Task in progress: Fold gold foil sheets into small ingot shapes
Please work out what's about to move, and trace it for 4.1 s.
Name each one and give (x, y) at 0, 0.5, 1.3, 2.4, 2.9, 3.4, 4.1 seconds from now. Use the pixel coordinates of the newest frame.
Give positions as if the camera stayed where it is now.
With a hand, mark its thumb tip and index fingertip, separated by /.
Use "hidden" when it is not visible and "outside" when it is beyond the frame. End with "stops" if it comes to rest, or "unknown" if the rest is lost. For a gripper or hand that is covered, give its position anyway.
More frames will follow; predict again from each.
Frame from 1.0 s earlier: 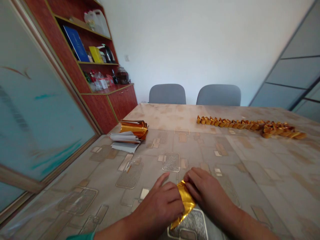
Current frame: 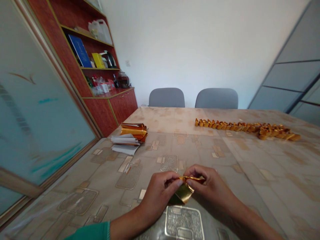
gold foil sheet: (184, 189) (182, 191) (182, 196) (181, 191) stops
left hand: (183, 180)/(184, 188) (180, 181)/(179, 194) (176, 197)/(178, 199) (172, 198)/(178, 195) (176, 202)/(182, 199) (175, 200)/(179, 201) (171, 193)/(174, 201)
right hand: (186, 181)/(185, 183) (194, 177)/(193, 179) (197, 189)/(196, 196) (190, 189)/(189, 196) (189, 186)/(191, 192) (187, 185)/(191, 191) (187, 182)/(189, 190)

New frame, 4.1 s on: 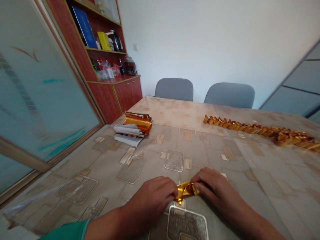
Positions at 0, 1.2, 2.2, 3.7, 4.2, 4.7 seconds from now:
left hand: (175, 193)/(177, 201) (177, 207)/(189, 197) (176, 234)/(189, 200) outside/(192, 205) outside/(192, 211) (181, 194)/(176, 185)
right hand: (193, 183)/(194, 191) (189, 182)/(191, 183) (193, 177)/(194, 180) (190, 176)/(194, 178) (191, 188)/(192, 179) (193, 183)/(191, 183)

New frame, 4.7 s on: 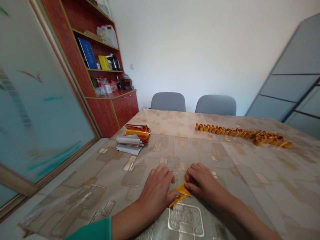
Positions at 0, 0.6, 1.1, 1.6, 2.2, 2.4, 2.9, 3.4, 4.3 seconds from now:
gold foil sheet: (181, 193) (177, 192) (172, 200) (173, 195) (181, 173) (183, 174) (183, 171) (179, 178) (179, 173)
left hand: (179, 194)/(175, 186) (177, 190)/(178, 188) (171, 207)/(166, 200) (177, 200)/(174, 198) (179, 172)/(176, 178) (184, 173)/(181, 179) (185, 168)/(183, 171) (187, 171)/(182, 172) (180, 166)/(175, 164)
right hand: (189, 183)/(188, 183) (180, 186)/(183, 190) (175, 197)/(181, 200) (179, 195)/(181, 198) (198, 163)/(190, 167) (188, 171)/(188, 176) (185, 176)/(186, 176) (182, 181)/(188, 189) (189, 171)/(184, 172)

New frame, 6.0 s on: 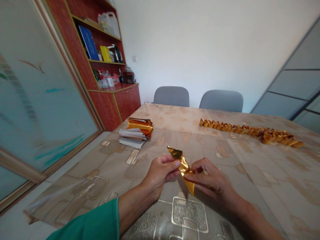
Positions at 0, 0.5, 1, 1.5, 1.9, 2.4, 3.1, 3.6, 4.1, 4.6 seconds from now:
left hand: (186, 162)/(179, 162) (188, 166)/(183, 164) (190, 167)/(185, 165) (190, 166)/(189, 169) (189, 165)/(187, 169) (190, 165)/(191, 169) (191, 167)/(191, 171) (190, 166)/(189, 170) (191, 168)/(191, 169) (189, 166)/(187, 169)
right hand: (192, 183)/(184, 178) (192, 166)/(193, 175) (193, 166)/(193, 178) (191, 169)/(194, 180) (190, 170)/(193, 181) (192, 166)/(196, 175) (190, 173)/(194, 175) (191, 169)/(194, 172) (191, 173)/(191, 175) (190, 170)/(189, 168)

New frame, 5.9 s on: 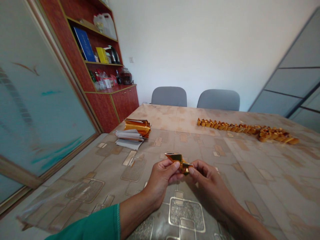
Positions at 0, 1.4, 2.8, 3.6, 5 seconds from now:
gold foil sheet: (180, 164) (188, 166) (182, 175) (181, 167) (183, 173)
left hand: (183, 162)/(182, 164) (183, 166)/(184, 170) (181, 169)/(175, 166) (185, 166)/(175, 167) (184, 163)/(176, 168)
right hand: (189, 166)/(191, 174) (199, 159)/(195, 173) (190, 186)/(183, 189) (185, 176)/(181, 176) (187, 178)/(181, 180)

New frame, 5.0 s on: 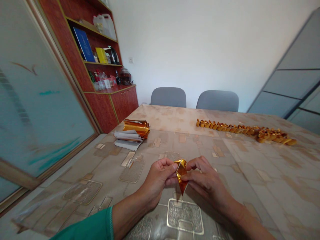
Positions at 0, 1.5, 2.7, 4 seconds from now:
gold foil sheet: (182, 175) (184, 168) stops
left hand: (183, 165)/(174, 169) (184, 169)/(181, 172) (187, 171)/(183, 170) (185, 167)/(180, 171)
right hand: (185, 180)/(180, 182) (186, 170)/(191, 175) (183, 173)/(181, 177) (185, 172)/(188, 178)

